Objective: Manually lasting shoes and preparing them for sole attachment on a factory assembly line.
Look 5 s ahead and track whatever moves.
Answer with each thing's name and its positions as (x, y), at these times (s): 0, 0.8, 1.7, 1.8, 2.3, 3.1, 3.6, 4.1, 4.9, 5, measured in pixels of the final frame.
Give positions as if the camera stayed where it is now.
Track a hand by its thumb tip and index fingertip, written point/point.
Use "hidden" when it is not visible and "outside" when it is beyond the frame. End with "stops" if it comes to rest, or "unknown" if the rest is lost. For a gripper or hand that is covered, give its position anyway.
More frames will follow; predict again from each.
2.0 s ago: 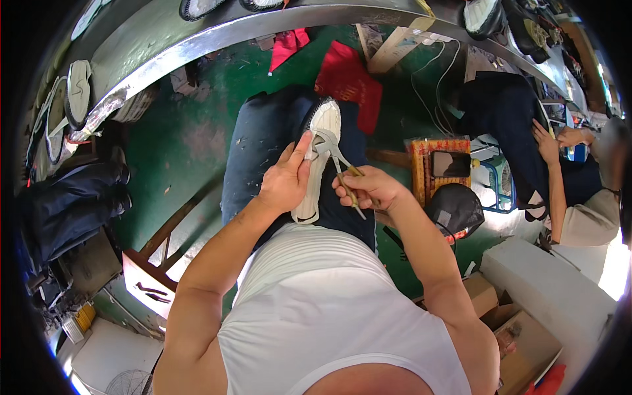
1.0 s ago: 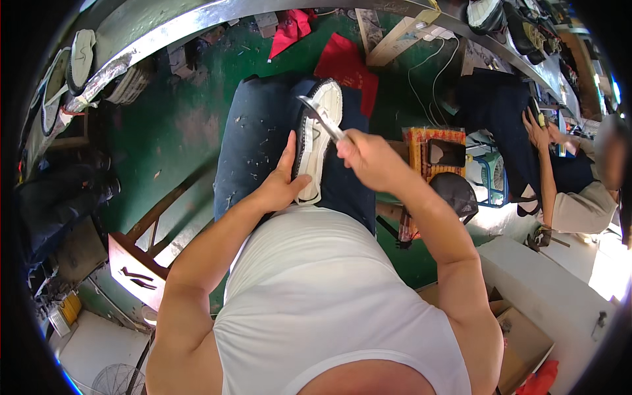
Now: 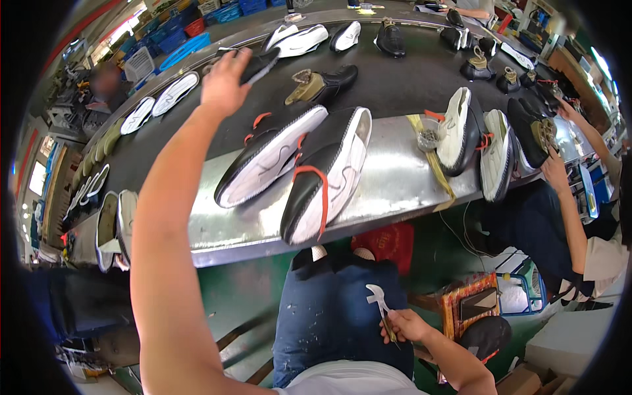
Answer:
metal lasting pliers: (382, 308) (390, 285) (386, 287) (390, 284) (388, 292) (406, 319) (374, 339) (363, 367) (352, 352) (357, 343)
black shoe on last, white insole: (252, 67) (247, 84) (247, 84) (247, 84) (247, 84) hidden hidden hidden hidden hidden
black shoe on last, white insole marked S: (126, 225) (126, 225) (126, 225) (126, 225) (130, 229) (360, 333) (344, 349) (333, 367) (333, 358) (330, 358)
left hand: (246, 84)/(246, 52) (304, 94)/(293, 93) (291, 100)/(294, 68) (291, 102)/(294, 76) (134, 226)/(123, 236) (360, 321)/(344, 308) (339, 317)/(338, 291) (333, 353)/(323, 320) (334, 349)/(328, 308) (323, 338)/(319, 307)
right hand: (390, 310)/(382, 325) (398, 284)/(389, 304) (394, 288)/(387, 309) (395, 289)/(388, 311) (398, 293)/(390, 314) (398, 338)/(395, 326) (379, 368)/(374, 357) (375, 389)/(364, 384) (363, 372)/(359, 368) (365, 370)/(362, 367)

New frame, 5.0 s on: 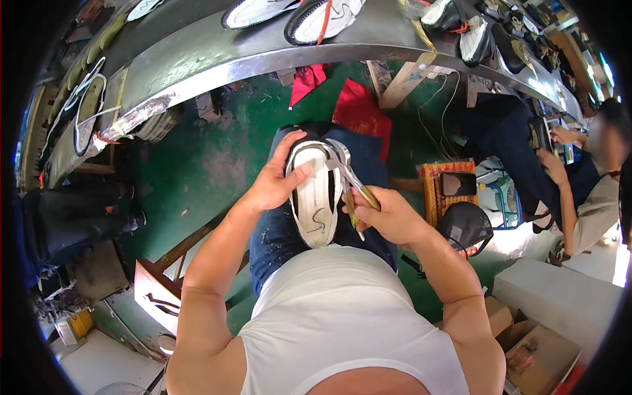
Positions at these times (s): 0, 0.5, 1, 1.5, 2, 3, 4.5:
metal lasting pliers: (347, 174) (337, 171) (339, 185) (356, 147) (381, 168) (362, 178) (361, 193)
black shoe on last, white insole marked S: (316, 193) (315, 190) (309, 186) (310, 188) (338, 189) (341, 183) (345, 182)
left hand: (309, 168)/(306, 137) (303, 158)/(306, 137) (297, 148)/(298, 136) (293, 183)/(290, 171) (326, 207)/(326, 168) (330, 188)/(331, 164) (324, 188)/(323, 180)
right hand: (355, 210)/(351, 209) (345, 198)/(344, 201) (359, 210)/(358, 207) (341, 181)/(354, 173) (375, 196)/(379, 191) (377, 196)/(380, 189) (379, 217)/(377, 215)

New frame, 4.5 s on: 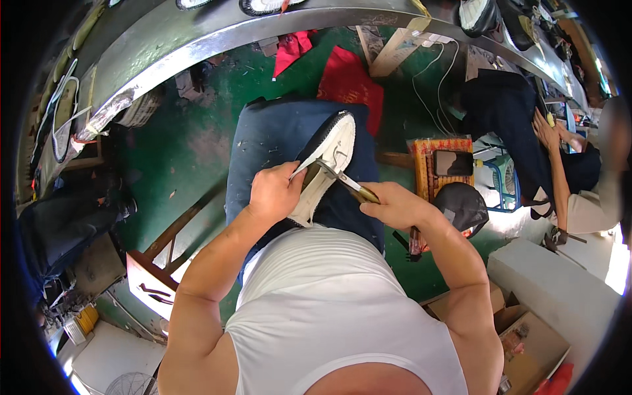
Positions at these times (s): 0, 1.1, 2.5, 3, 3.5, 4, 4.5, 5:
metal lasting pliers: (343, 178) (350, 170) (343, 166) (387, 116) hidden outside outside hidden
black shoe on last, white insole marked S: (324, 166) (326, 160) (326, 163) (279, 161) outside outside stops
black shoe on last, white insole marked 2: hidden hidden hidden outside outside outside outside (107, 55)
left hand: (302, 172)/(300, 163) (318, 177)/(295, 141) (315, 202)/(294, 155) (245, 208)/(251, 157) unknown
right hand: (362, 205)/(361, 201) (368, 187)/(363, 165) (349, 181)/(364, 179) (393, 142)/(393, 149) outside outside outside unknown

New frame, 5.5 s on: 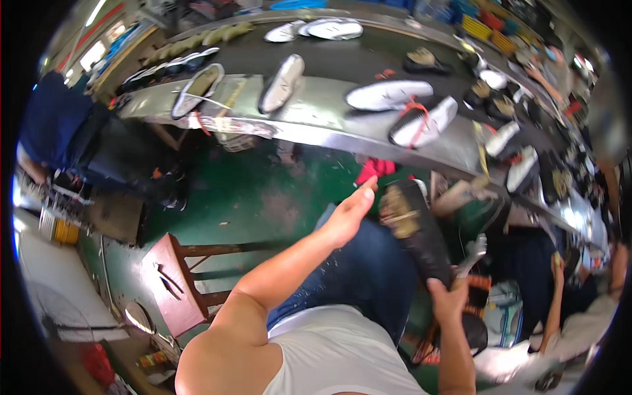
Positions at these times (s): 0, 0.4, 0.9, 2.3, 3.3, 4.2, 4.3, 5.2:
metal lasting pliers: (471, 259) (410, 282) (403, 277) (406, 245) (385, 285) (404, 241) (396, 256) (396, 280)
black shoe on last, white insole marked 2: (416, 229) (377, 263) (381, 268) (373, 265) (384, 270) (382, 263) stops
left hand: (370, 193)/(371, 175) (396, 228)/(387, 220) (383, 249)/(391, 224) (360, 253)/(377, 224) (364, 263)/(367, 259) (377, 276)/(384, 254) (373, 284)/(385, 255) (360, 276)/(358, 265)
right hand: (431, 280)/(449, 265) (401, 305)/(402, 299) (401, 299)/(389, 296) (385, 267)/(402, 261) (403, 304)/(403, 294) (405, 259)/(408, 258) (398, 268)/(404, 268) (401, 304)/(399, 294)

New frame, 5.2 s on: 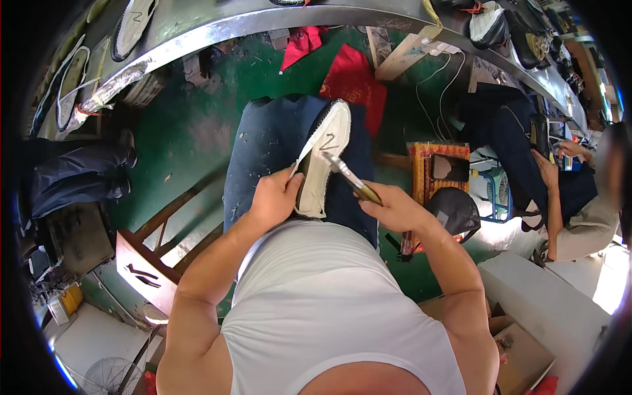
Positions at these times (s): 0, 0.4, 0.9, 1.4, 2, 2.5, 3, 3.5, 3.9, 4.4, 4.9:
metal lasting pliers: (348, 175) (333, 169) (336, 154) (331, 132) (335, 159) (351, 149) (355, 147) (357, 148) (329, 173) (317, 152) (322, 132)
black shoe on last, white insole marked 2: (322, 158) (320, 163) (320, 159) (322, 161) (310, 158) outside outside stops
black shoe on last, white insole marked 2: (133, 26) (133, 26) (133, 26) (133, 26) (133, 26) (133, 26) (134, 37) (245, 146) (295, 173) stops
left hand: (303, 182)/(298, 169) (298, 159)/(301, 149) (312, 158)/(297, 129) (314, 168)/(313, 139) (300, 183)/(288, 149) outside (148, 4)/outside (227, 122)/(219, 81) (286, 153)/(279, 113) (277, 141)/(281, 117) (282, 136)/(279, 112)
right hand: (362, 205)/(358, 191) (351, 191)/(360, 184) (341, 178)/(344, 175) (339, 151)/(348, 161) (346, 177)/(352, 187) (359, 156)/(348, 172) (364, 149)/(353, 169) (354, 174)/(351, 170) (335, 208)/(328, 199) (323, 174)/(324, 167) (327, 163)/(331, 159)

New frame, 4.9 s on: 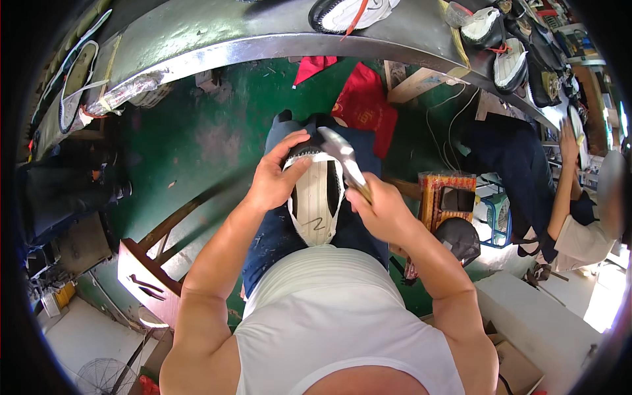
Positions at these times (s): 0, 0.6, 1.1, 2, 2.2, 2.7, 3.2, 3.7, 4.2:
metal lasting pliers: (348, 164) (353, 208) (351, 198) (394, 167) (403, 171) (363, 201) (357, 198) (365, 187) (359, 178)
black shoe on last, white insole marked 2: (316, 196) (340, 181) (338, 179) (345, 170) (340, 175) (328, 191) (339, 192) stops
left hand: (306, 163)/(304, 138) (314, 223)/(311, 176) (311, 175)/(311, 166) (324, 215)/(311, 169) (332, 181)/(319, 121) (308, 187)/(304, 190) (325, 188)/(328, 175) (336, 195)/(322, 164) (332, 192)/(330, 159)
right hand: (352, 196)/(354, 191) (373, 228)/(369, 206) (366, 218)/(367, 198) (394, 184)/(384, 184) (405, 187)/(392, 188) (374, 230)/(371, 221) (380, 221)/(385, 216) (381, 201)/(384, 194) (365, 200)/(375, 207)

